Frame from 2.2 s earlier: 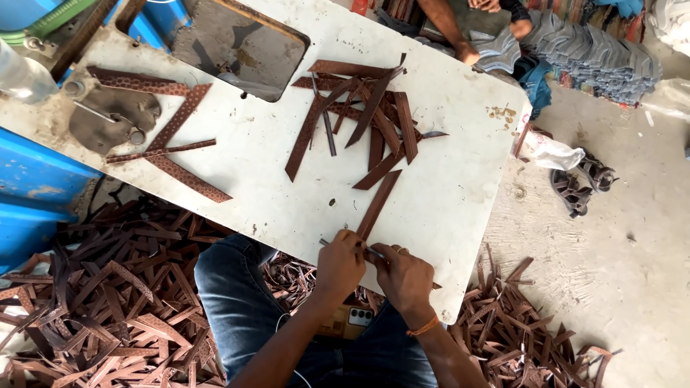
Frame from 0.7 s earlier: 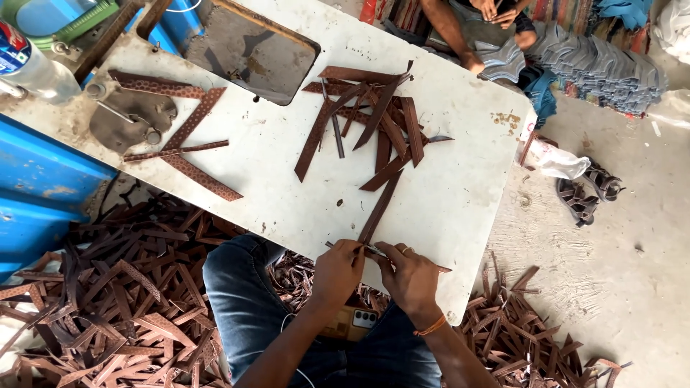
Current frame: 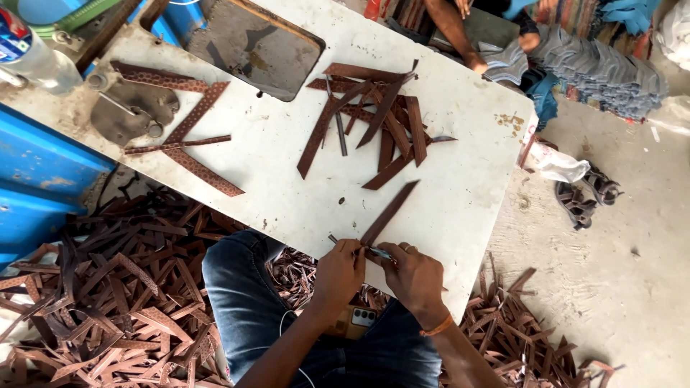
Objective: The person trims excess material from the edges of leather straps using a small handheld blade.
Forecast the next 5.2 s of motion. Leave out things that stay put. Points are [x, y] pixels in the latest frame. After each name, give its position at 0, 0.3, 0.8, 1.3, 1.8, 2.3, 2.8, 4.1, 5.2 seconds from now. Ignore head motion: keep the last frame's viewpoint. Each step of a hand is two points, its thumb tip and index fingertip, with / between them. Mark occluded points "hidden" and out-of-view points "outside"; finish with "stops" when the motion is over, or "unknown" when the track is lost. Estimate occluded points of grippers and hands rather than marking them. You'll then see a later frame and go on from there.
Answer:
small metal thread snips: [382, 253] [381, 254] [377, 251] [378, 252] [377, 252] [377, 248] [376, 251] [371, 251] [366, 261]
brown V-shaped leather strap: [377, 227] [377, 228] [376, 222] [374, 223] [374, 225] [374, 222] [373, 222] [371, 220] [348, 231]
left hand: [363, 250]/[358, 248] [362, 250]/[357, 249] [364, 257]/[360, 250] [354, 245]/[351, 246] [357, 247]/[351, 248] [348, 241]/[350, 246] [353, 246]/[348, 247] [344, 245]/[345, 247] [304, 273]/[310, 268]
right hand: [383, 258]/[381, 246] [383, 258]/[381, 248] [375, 254]/[377, 246] [376, 255]/[378, 243] [378, 254]/[377, 243] [376, 250]/[377, 242] [372, 253]/[376, 246] [368, 254]/[369, 247] [362, 273]/[359, 258]

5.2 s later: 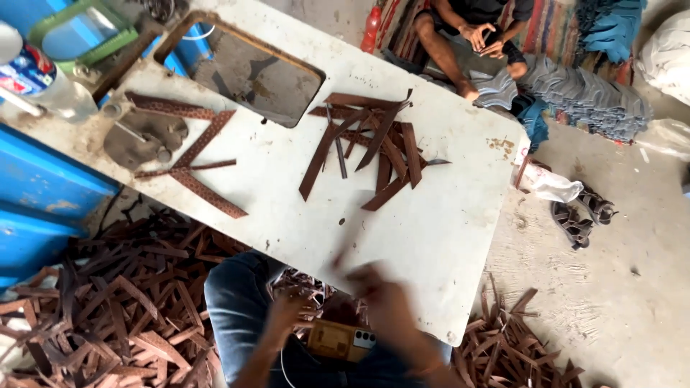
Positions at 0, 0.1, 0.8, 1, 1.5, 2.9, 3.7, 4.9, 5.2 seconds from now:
small metal thread snips: [361, 282] [333, 296] [397, 259] [396, 261] [385, 273] [385, 271] [388, 271] [385, 277] [379, 275]
brown V-shaped leather strap: [343, 253] [232, 351] hidden hidden hidden hidden hidden hidden hidden
brown V-shaped leather strap: [392, 152] [392, 152] [359, 139] [349, 181] [375, 243] [369, 242] [370, 242] [373, 246] [373, 246]
left hand: [303, 299]/[308, 293] [334, 308]/[337, 302] [344, 148]/[337, 141] [336, 201]/[344, 204] [375, 288]/[380, 291] [360, 273]/[361, 261] [368, 272]/[361, 265] [357, 287]/[359, 265] [358, 285]/[361, 266]
right hand: [358, 294]/[354, 279] [323, 302]/[319, 279] [394, 256]/[397, 254] [392, 253]/[397, 255] [377, 275]/[381, 264] [375, 272]/[377, 266] [374, 265]/[383, 254] [381, 273]/[383, 259] [378, 276]/[378, 267]

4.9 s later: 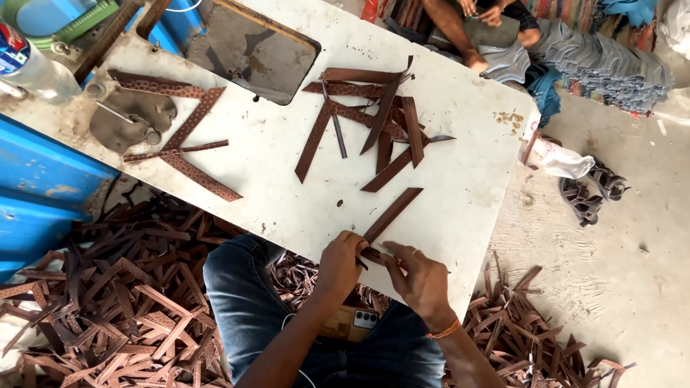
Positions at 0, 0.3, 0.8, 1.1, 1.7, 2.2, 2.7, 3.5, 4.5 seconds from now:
small metal thread snips: [389, 260] [384, 257] [386, 258] [382, 254] [381, 256] [380, 252] [379, 252] [380, 259] [377, 252]
left hand: [360, 267]/[363, 245] [361, 265]/[365, 246] [359, 263]/[362, 246] [361, 268]/[363, 246] [362, 250]/[360, 247] [356, 244]/[357, 241] [361, 257]/[359, 248] [357, 267]/[356, 252] [352, 252]/[353, 248]
right hand: [385, 255]/[388, 240] [382, 257]/[382, 248] [383, 257]/[383, 247] [382, 254]/[381, 244] stops

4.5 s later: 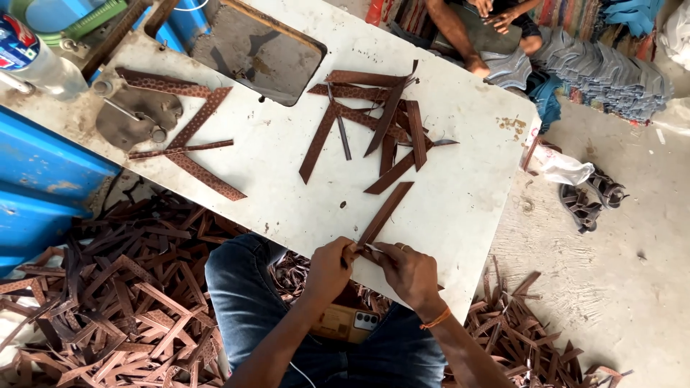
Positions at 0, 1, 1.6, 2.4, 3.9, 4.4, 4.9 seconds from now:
small metal thread snips: [378, 251] [374, 251] [372, 254] [372, 252] [391, 262] [400, 247] [421, 267]
brown V-shaped leather strap: [326, 124] [326, 124] [326, 124] [326, 124] [326, 124] [326, 124] [326, 156]
left hand: [353, 251]/[354, 247] [349, 245]/[353, 248] [347, 246]/[348, 244] [342, 255]/[342, 246] [270, 274]/[282, 273] [362, 288]/[356, 287] [320, 184]/[309, 180]
right hand: [378, 252]/[378, 245] [373, 254]/[376, 244] [372, 257]/[373, 246] [367, 254]/[371, 243] [381, 264]/[389, 248] [389, 248]/[393, 235] [410, 258]/[405, 255]

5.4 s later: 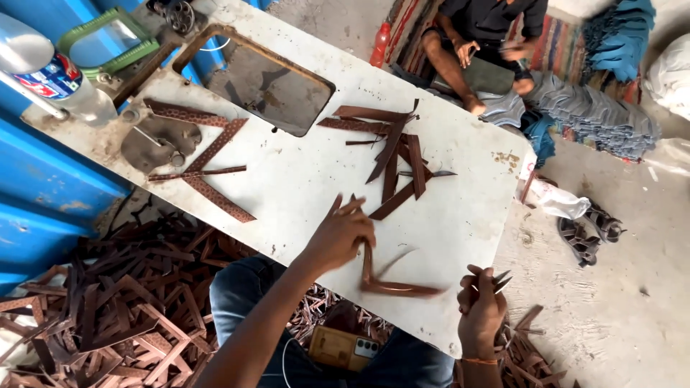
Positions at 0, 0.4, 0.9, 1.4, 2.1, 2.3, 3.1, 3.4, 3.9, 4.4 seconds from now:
small metal thread snips: [494, 283] [429, 290] [405, 273] [402, 270] [384, 289] [386, 290] [382, 287] stops
brown V-shaped leather strap: [368, 269] [367, 249] [378, 245] stops
left hand: [367, 243]/[374, 244] [365, 273]/[362, 258] [361, 283]/[364, 270] [363, 286]/[360, 273] [364, 272]/[362, 275] [365, 271]/[360, 274] [367, 273]/[361, 275] [367, 273]/[361, 275] [367, 276]/[361, 277] [359, 270]/[358, 270]
right hand: [490, 269]/[470, 269] [419, 285]/[423, 273] [407, 278]/[409, 262] [400, 272]/[404, 266] [376, 289]/[383, 273] [378, 286]/[379, 277] [379, 287]/[379, 276] [379, 287]/[380, 277] [380, 288]/[380, 279] [374, 285]/[376, 276]

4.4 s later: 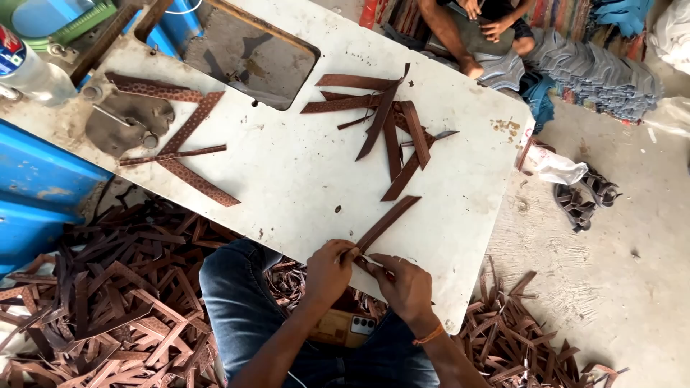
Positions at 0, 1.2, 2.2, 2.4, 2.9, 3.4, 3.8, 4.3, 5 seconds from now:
small metal thread snips: [379, 266] [377, 264] [373, 258] [373, 259] [374, 258] [374, 254] [369, 257] stops
left hand: [356, 250]/[355, 250] [355, 250]/[354, 250] [351, 253]/[347, 251] [350, 253]/[348, 251] [352, 256]/[348, 253] [342, 247]/[345, 251] [346, 247]/[344, 251] [342, 245]/[343, 249] [327, 248]/[333, 249]
right hand: [372, 265]/[374, 256] [374, 266]/[377, 255] [370, 262]/[372, 249] [372, 263]/[372, 252] [372, 263]/[374, 250] [369, 258]/[372, 248] [367, 262]/[367, 249] [369, 259]/[369, 246] [364, 262]/[372, 242]

